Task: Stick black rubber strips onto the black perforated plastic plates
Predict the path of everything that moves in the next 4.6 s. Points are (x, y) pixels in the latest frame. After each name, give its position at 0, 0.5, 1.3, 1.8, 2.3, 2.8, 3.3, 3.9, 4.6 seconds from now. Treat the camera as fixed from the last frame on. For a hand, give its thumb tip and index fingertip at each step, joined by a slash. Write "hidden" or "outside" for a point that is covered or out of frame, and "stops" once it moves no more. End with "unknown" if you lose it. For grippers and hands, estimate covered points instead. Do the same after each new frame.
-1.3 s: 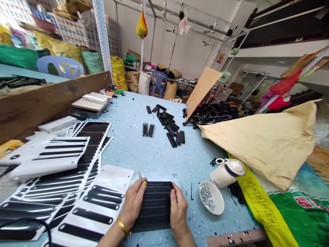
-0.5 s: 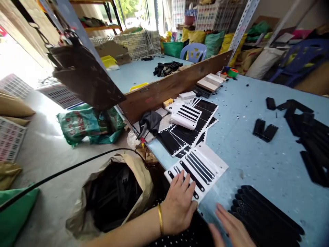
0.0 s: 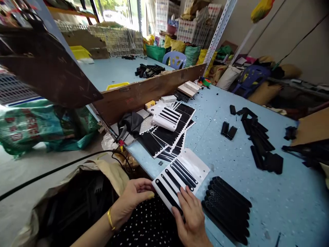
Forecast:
white backing sheet: (180, 178) (185, 171) (183, 178) (187, 176) (189, 171) (185, 162) (188, 154) stops
black rubber strip: (168, 196) (168, 194) (170, 192) (180, 198) (183, 185) (243, 196) (236, 229) (262, 236) (251, 229)
black rubber strip: (172, 187) (174, 187) (177, 186) (181, 188) (184, 179) (182, 167) (186, 159) stops
black rubber strip: (176, 182) (178, 182) (182, 181) (185, 182) (186, 172) (187, 162) (192, 155) stops
black rubber strip: (181, 177) (182, 175) (186, 175) (190, 176) (187, 168) (191, 158) (195, 150) stops
black perforated plastic plate: (224, 224) (224, 224) (224, 224) (224, 224) (224, 224) (224, 224) (224, 224) (224, 224) (225, 214)
left hand: (156, 194)/(156, 188) (163, 177)/(162, 165) (167, 190)/(168, 192) (173, 190)/(173, 193) (181, 183)/(180, 186) (172, 164)/(171, 152) (224, 214)/(215, 219) (210, 201)/(210, 194) (208, 203)/(211, 194)
right hand: (178, 207)/(177, 193) (184, 198)/(178, 189) (176, 198)/(173, 188) (181, 201)/(180, 190) (183, 188)/(176, 189) (235, 196)/(235, 189) (238, 240)/(237, 227) (261, 246)/(259, 243) (257, 244)/(252, 235)

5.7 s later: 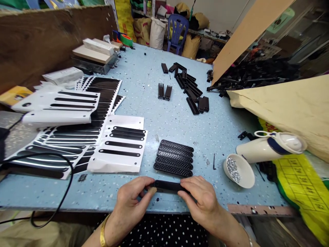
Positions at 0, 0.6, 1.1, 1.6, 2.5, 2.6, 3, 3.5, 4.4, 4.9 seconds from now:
white backing sheet: (120, 145) (120, 145) (120, 145) (120, 145) (120, 145) (120, 145) (120, 145) (120, 145) (120, 145) (116, 162)
black rubber strip: (119, 153) (119, 153) (119, 153) (119, 153) (119, 153) (119, 153) (119, 153) (119, 153) (119, 153) (107, 175)
black rubber strip: (123, 145) (123, 145) (123, 145) (123, 145) (123, 145) (123, 145) (123, 145) (123, 145) (123, 145) (116, 164)
black rubber strip: (127, 137) (127, 137) (127, 137) (127, 137) (127, 137) (127, 137) (127, 137) (127, 137) (127, 137) (128, 156)
left hand: (153, 188)/(156, 183) (153, 187)/(154, 177) (154, 187)/(156, 182) (153, 187)/(156, 182) (156, 182)/(158, 185) (157, 182)/(158, 185) (157, 182)/(158, 184) (158, 182)/(158, 183) (158, 187)/(158, 179) (96, 209)/(104, 192)
right hand: (183, 190)/(178, 187) (181, 188)/(176, 186) (181, 189)/(176, 186) (182, 190)/(177, 189) (183, 193)/(179, 186) (184, 194)/(179, 186) (182, 194)/(177, 190) (183, 196)/(178, 189) (201, 189)/(196, 182) (118, 193)/(110, 185)

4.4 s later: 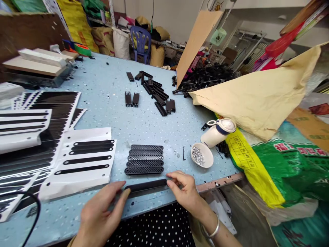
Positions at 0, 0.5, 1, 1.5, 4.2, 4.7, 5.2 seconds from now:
white backing sheet: (81, 162) (78, 185) (57, 219) (59, 218) hidden (59, 169) (59, 169)
black rubber strip: (82, 169) (64, 204) outside outside hidden hidden (144, 172)
black rubber strip: (87, 160) (79, 186) (60, 232) (50, 221) hidden hidden (60, 173)
black rubber strip: (91, 151) (94, 174) (69, 212) (58, 211) hidden hidden (62, 163)
left hand: (127, 193)/(127, 186) (53, 244)/(62, 219) outside outside unknown
right hand: (171, 182)/(166, 178) (83, 216)/(71, 210) outside outside unknown

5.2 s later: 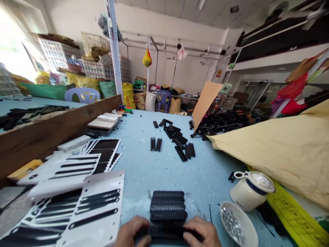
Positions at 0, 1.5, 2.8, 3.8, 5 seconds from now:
left hand: (146, 234)/(150, 230) (150, 231)/(154, 229) (153, 222)/(154, 228) (156, 230)/(155, 221) (155, 230)/(158, 223)
right hand: (185, 231)/(182, 232) (177, 231)/(174, 227) (178, 231)/(175, 224) (189, 240)/(186, 221) (184, 229)/(184, 231)

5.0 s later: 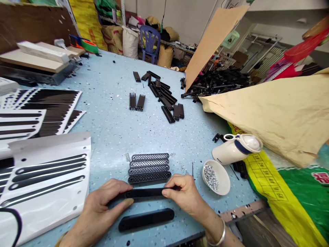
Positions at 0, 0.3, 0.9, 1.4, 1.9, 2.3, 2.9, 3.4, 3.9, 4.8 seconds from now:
white backing sheet: (44, 185) (44, 185) (44, 185) outside outside outside (84, 195) (68, 196) (65, 196) (65, 196)
black rubber strip: (146, 193) (146, 195) (150, 207) stops
black rubber strip: (44, 191) (44, 191) (44, 191) outside outside outside (146, 226) (154, 244) (148, 233) (162, 180)
black rubber strip: (47, 177) (47, 177) (47, 177) (61, 233) outside (52, 236) (77, 186) (66, 180) (70, 181) (70, 181)
black perforated plastic plate: (146, 195) (146, 197) (150, 210) stops
black perforated plastic plate: (150, 177) (150, 177) (150, 177) (150, 177) (150, 177) (150, 177) (150, 177) (150, 177) (150, 177) (146, 184)
left hand: (130, 198)/(134, 191) (130, 201)/(135, 195) (81, 224)/(90, 197) outside unknown
right hand: (164, 192)/(164, 194) (160, 186)/(161, 194) (163, 193)/(157, 198) outside outside outside (134, 246)/(129, 239) outside outside/(162, 240) (169, 184)/(166, 182)

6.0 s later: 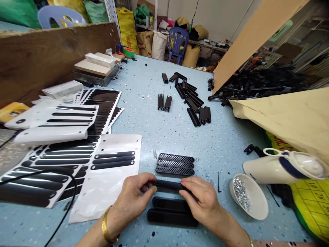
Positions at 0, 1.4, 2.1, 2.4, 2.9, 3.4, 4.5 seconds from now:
white backing sheet: (109, 176) (109, 176) (109, 176) (109, 176) (109, 176) (91, 240) outside
black rubber strip: (169, 185) (170, 185) (170, 185) (174, 185) (181, 193) stops
black rubber strip: (113, 165) (113, 165) (113, 165) (113, 165) (113, 165) (90, 235) (114, 229)
black perforated plastic plate: (169, 188) (170, 188) (170, 188) (174, 188) (181, 195) stops
left hand: (155, 186)/(159, 184) (160, 180)/(161, 183) (160, 179)/(161, 183) (160, 180)/(160, 183) (137, 195)/(145, 184) unknown
right hand: (183, 189)/(179, 184) (183, 191)/(178, 187) (188, 189)/(182, 184) (206, 184)/(198, 181) (205, 193)/(199, 187) outside/(80, 233) (88, 244)/(78, 245)

